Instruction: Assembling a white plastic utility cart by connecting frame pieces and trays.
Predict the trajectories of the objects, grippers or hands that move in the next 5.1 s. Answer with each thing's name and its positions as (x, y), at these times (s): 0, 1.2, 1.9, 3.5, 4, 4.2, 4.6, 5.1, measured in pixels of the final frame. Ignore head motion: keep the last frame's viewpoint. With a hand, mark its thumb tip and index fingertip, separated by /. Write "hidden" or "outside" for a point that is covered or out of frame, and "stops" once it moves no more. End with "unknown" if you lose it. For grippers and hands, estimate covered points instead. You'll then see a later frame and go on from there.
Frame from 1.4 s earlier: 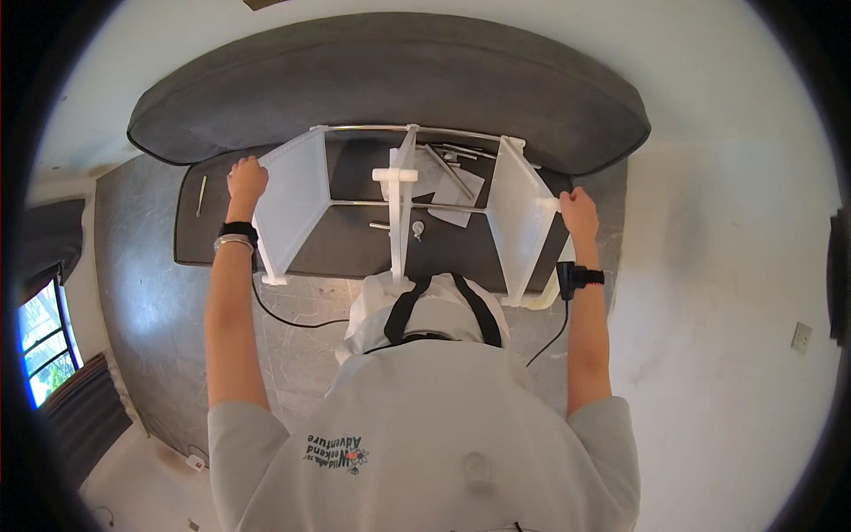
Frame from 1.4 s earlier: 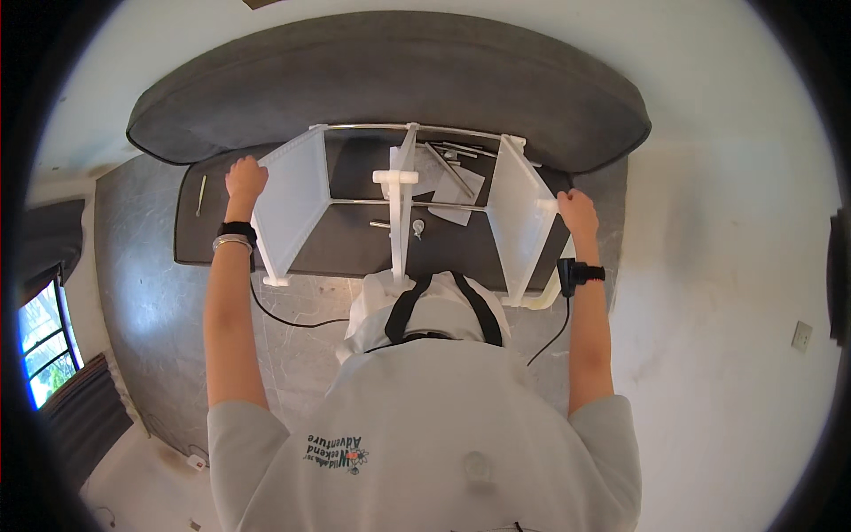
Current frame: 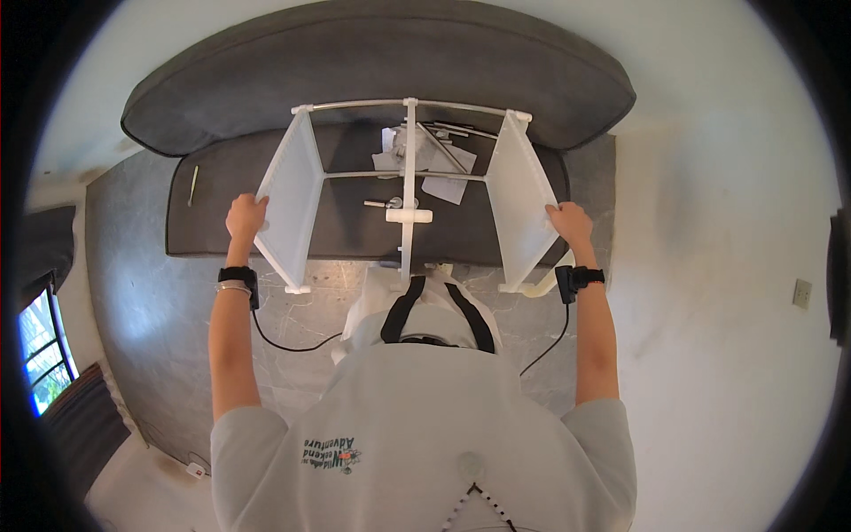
white plastic three-tier cart frame: (408, 197) (421, 190) (420, 187) (444, 155) (450, 137) (448, 144) (448, 139) (439, 144)
flat chrome metal tube: (461, 106) (479, 119) (479, 118) (530, 141) (525, 160) (526, 161) (518, 179) (508, 204)
flat chrome metal tube: (356, 102) (374, 113) (378, 118) (370, 140) (369, 139) (370, 143) (370, 156) (361, 190)
left hand: (267, 199)/(255, 203) (307, 204)/(296, 197) (323, 159)/(313, 156) (310, 184)/(298, 178) (386, 155)/(381, 132) (413, 157)/(395, 147) (414, 170)/(391, 164) (422, 202)/(424, 191)
right hand: (551, 208)/(558, 214) (448, 198)/(456, 195) (428, 185)/(438, 183) (493, 161)/(498, 145) (477, 160)/(483, 158) (477, 163)/(484, 161) (469, 179)/(474, 173) (449, 207)/(451, 202)

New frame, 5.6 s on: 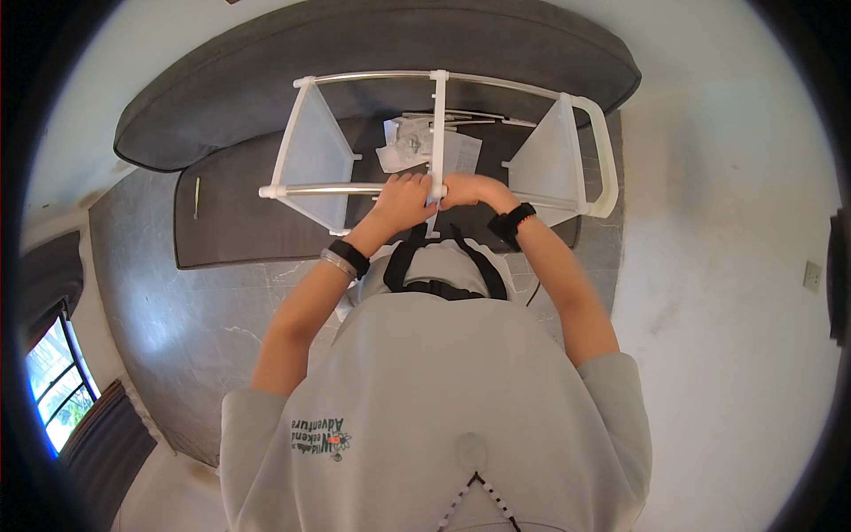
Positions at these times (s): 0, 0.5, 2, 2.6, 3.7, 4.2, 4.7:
white plastic three-tier cart frame: (436, 160) (434, 163) (430, 162) (442, 154) (432, 156) (426, 148) (427, 139)
flat chrome metal tube: (516, 198) (516, 189) (514, 176) (515, 176) (492, 175) (495, 166) (486, 176)
flat chrome metal tube: (354, 189) (352, 179) (350, 156) (355, 160) (353, 155) (345, 147) (325, 145)
left hand: (434, 207)/(427, 191) (439, 190)/(424, 178) (442, 163)/(427, 156) (439, 146)/(422, 143) (425, 134)/(408, 135) (366, 137)/(347, 144) (339, 135)/(335, 148)
right hand: (441, 213)/(444, 204) (441, 198)/(449, 188) (443, 178)/(447, 174) (435, 180)/(438, 174) (424, 170)/(428, 165) (425, 169)/(435, 164) (414, 179)/(426, 176)

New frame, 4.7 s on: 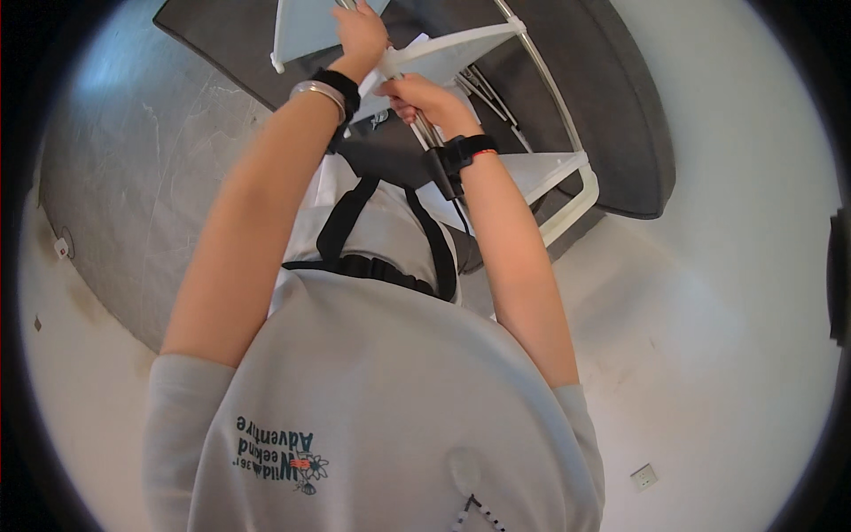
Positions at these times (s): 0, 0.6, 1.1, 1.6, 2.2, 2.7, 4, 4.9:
white plastic three-tier cart frame: (425, 73) (417, 68) (420, 64) (417, 60) (420, 56) (431, 61) (432, 73) (429, 79)
flat chrome metal tube: (439, 146) (422, 135) (438, 147) (437, 145) (429, 160) (431, 154) (441, 159) (431, 146)
flat chrome metal tube: (346, 5) hidden hidden hidden hidden (310, 4) (303, 51) (301, 50)
left hand: (366, 7)/(350, 15) outside/(344, 1) outside outside outside (345, 20)/(322, 21) (434, 172)/(447, 164) (476, 209)/(475, 205)
right hand: (376, 91)/(389, 98) (366, 71)/(378, 73) (373, 79)/(393, 81) (366, 82)/(388, 88) (366, 102)/(378, 99) (419, 162)/(438, 151) (535, 232)/(552, 237) (549, 230)/(554, 243)

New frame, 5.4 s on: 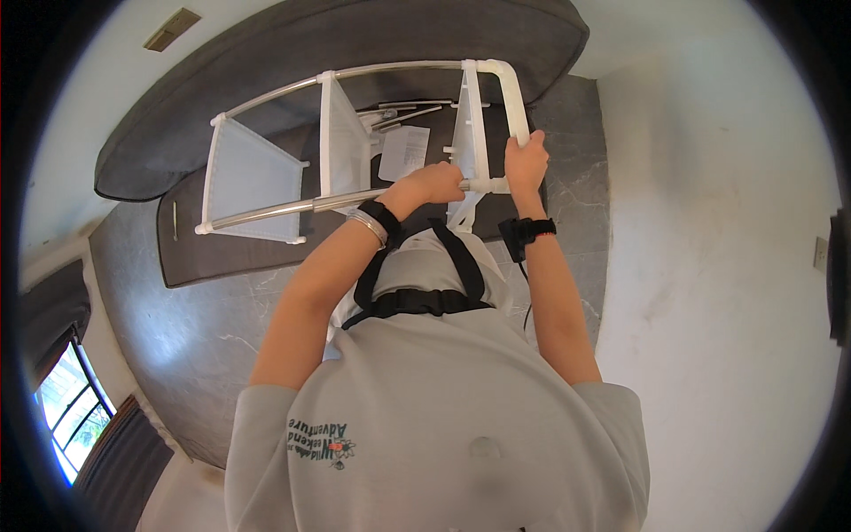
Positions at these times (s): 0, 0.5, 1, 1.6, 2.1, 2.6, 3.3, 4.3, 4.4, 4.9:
flat chrome metal tube: (388, 193) (336, 196) (373, 79) (339, 45) hidden hidden hidden hidden hidden hidden
flat chrome metal tube: (263, 213) (265, 218) (262, 220) (270, 224) (272, 224) (276, 223) (286, 228) (299, 228) (299, 227) (286, 209)
left hand: (457, 194)/(452, 190) (411, 200)/(400, 193) (333, 99)/(329, 90) (298, 46)/(283, 48) (245, 199)/(235, 190) (245, 235)/(244, 222) (261, 240)/(257, 231) (359, 208)/(356, 199) (358, 208)/(356, 199) (351, 189)/(347, 183)
right hand: (516, 139)/(530, 143) (521, 134)/(535, 137) (522, 141)/(536, 143) (523, 157)/(535, 154) (525, 157)/(537, 155) (531, 150)/(540, 150) (557, 121)/(570, 122) (357, 174)/(375, 170) (357, 174)/(375, 171) (349, 149)/(370, 150)

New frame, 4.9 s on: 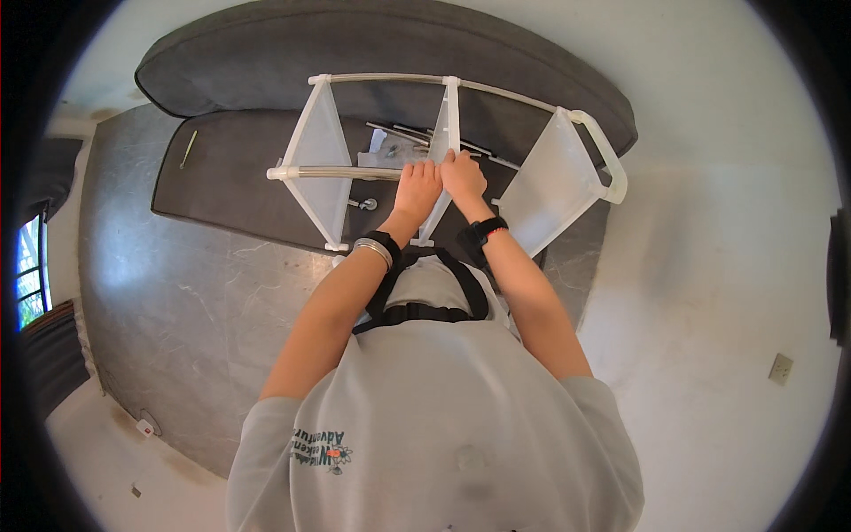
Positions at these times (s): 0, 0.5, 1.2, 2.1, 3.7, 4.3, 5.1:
white plastic three-tier cart frame: (444, 157) (444, 155) (439, 155) (444, 160) (425, 160) (429, 162) (429, 167)
flat chrome metal tube: (363, 173) (365, 179) (367, 181) (365, 182) (360, 201) (358, 200) (366, 211)
left hand: (432, 183)/(432, 176) (435, 185)/(431, 185) (437, 189)/(433, 191) (434, 194)/(432, 195) (307, 160)/(295, 161) (300, 162)/(291, 162) (298, 160)/(287, 161)
right hand: (451, 149)/(459, 159) (457, 157)/(458, 171) (446, 145)/(463, 140) (445, 143)/(464, 140) (315, 219)/(330, 208) (322, 212)/(331, 211) (328, 223)/(338, 210)

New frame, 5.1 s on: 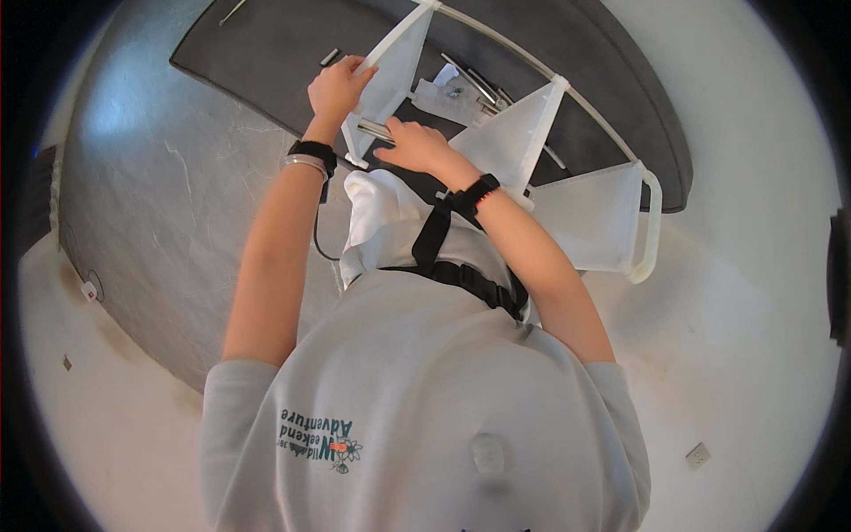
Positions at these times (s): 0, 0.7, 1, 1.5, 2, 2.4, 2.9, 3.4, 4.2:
flat chrome metal tube: (428, 156) (415, 140) (410, 145) (401, 138) (393, 125) (397, 114) (402, 106) (393, 104) (340, 95)
left hand: (377, 68)/(360, 61) (457, 170)/(472, 154) (456, 184)/(465, 172) (459, 179)/(456, 172) (452, 176)/(449, 168) (450, 162)/(449, 153) (461, 157)/(467, 149) (451, 157)/(448, 147) (408, 132)/(406, 120)
right hand: (383, 151)/(396, 140) (504, 136)/(524, 134) (505, 139)/(523, 138) (510, 135)/(527, 134) (485, 191)/(499, 159) (468, 188)/(483, 165) (470, 171)/(485, 160) (455, 177)/(472, 156) (462, 184)/(477, 170)

